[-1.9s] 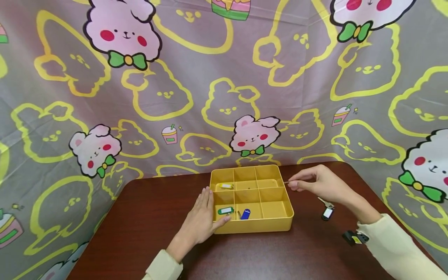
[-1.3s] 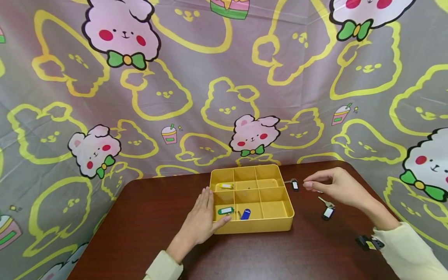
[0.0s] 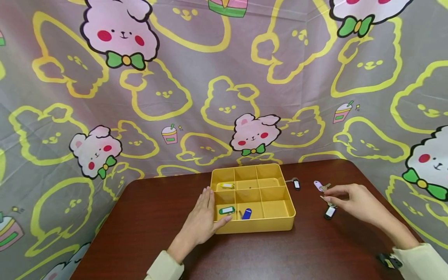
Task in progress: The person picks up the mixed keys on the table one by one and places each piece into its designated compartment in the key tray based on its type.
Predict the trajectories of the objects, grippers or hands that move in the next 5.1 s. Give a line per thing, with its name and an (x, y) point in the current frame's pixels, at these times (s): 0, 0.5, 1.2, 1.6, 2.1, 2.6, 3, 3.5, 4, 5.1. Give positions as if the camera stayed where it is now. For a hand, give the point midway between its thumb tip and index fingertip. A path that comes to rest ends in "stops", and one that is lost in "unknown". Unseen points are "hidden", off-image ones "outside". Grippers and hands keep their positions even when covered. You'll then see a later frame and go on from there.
right hand: (325, 199) (331, 202) (333, 206) (332, 207) (333, 208) (334, 209) (335, 209) (335, 211) (335, 211) (332, 204)

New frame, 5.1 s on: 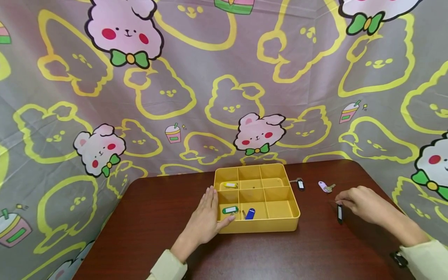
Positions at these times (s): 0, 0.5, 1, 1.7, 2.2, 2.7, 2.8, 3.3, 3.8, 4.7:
key with black tag: (339, 211) (334, 205) (324, 198) (314, 190) (307, 186) (301, 182) (300, 182) (294, 178) (286, 172) (278, 169)
right hand: (337, 205) (332, 201) (324, 192) (315, 183) (308, 180) (302, 176) (301, 175) (295, 170) (286, 162) (279, 160)

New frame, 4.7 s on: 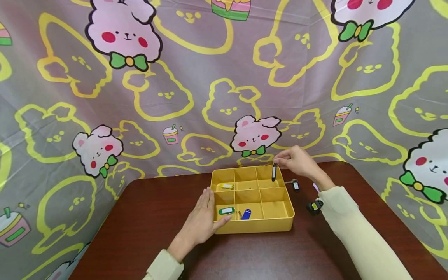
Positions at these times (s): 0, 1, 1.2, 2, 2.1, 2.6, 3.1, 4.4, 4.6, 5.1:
key with black tag: (274, 170) (268, 170) (267, 170) (264, 185) stops
right hand: (274, 161) (269, 164) (269, 164) (274, 164) (275, 165) (284, 169) (290, 172) (293, 180) stops

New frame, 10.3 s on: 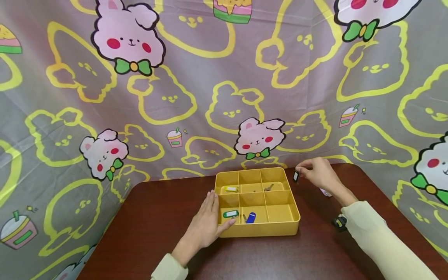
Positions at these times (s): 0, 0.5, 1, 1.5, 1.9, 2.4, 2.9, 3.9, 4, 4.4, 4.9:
key with black tag: (296, 175) (292, 173) (288, 171) (284, 170) (282, 169) (278, 169) (275, 168) (268, 180) (265, 185) stops
right hand: (297, 170) (294, 168) (289, 165) (285, 163) (283, 163) (278, 162) (274, 163) (268, 170) stops

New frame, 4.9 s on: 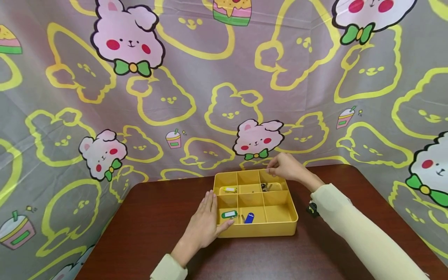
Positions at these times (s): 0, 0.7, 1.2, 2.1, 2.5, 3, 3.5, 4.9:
right hand: (267, 172) (273, 172) (281, 175) (299, 181) (304, 183) (311, 187) (319, 191) (324, 198)

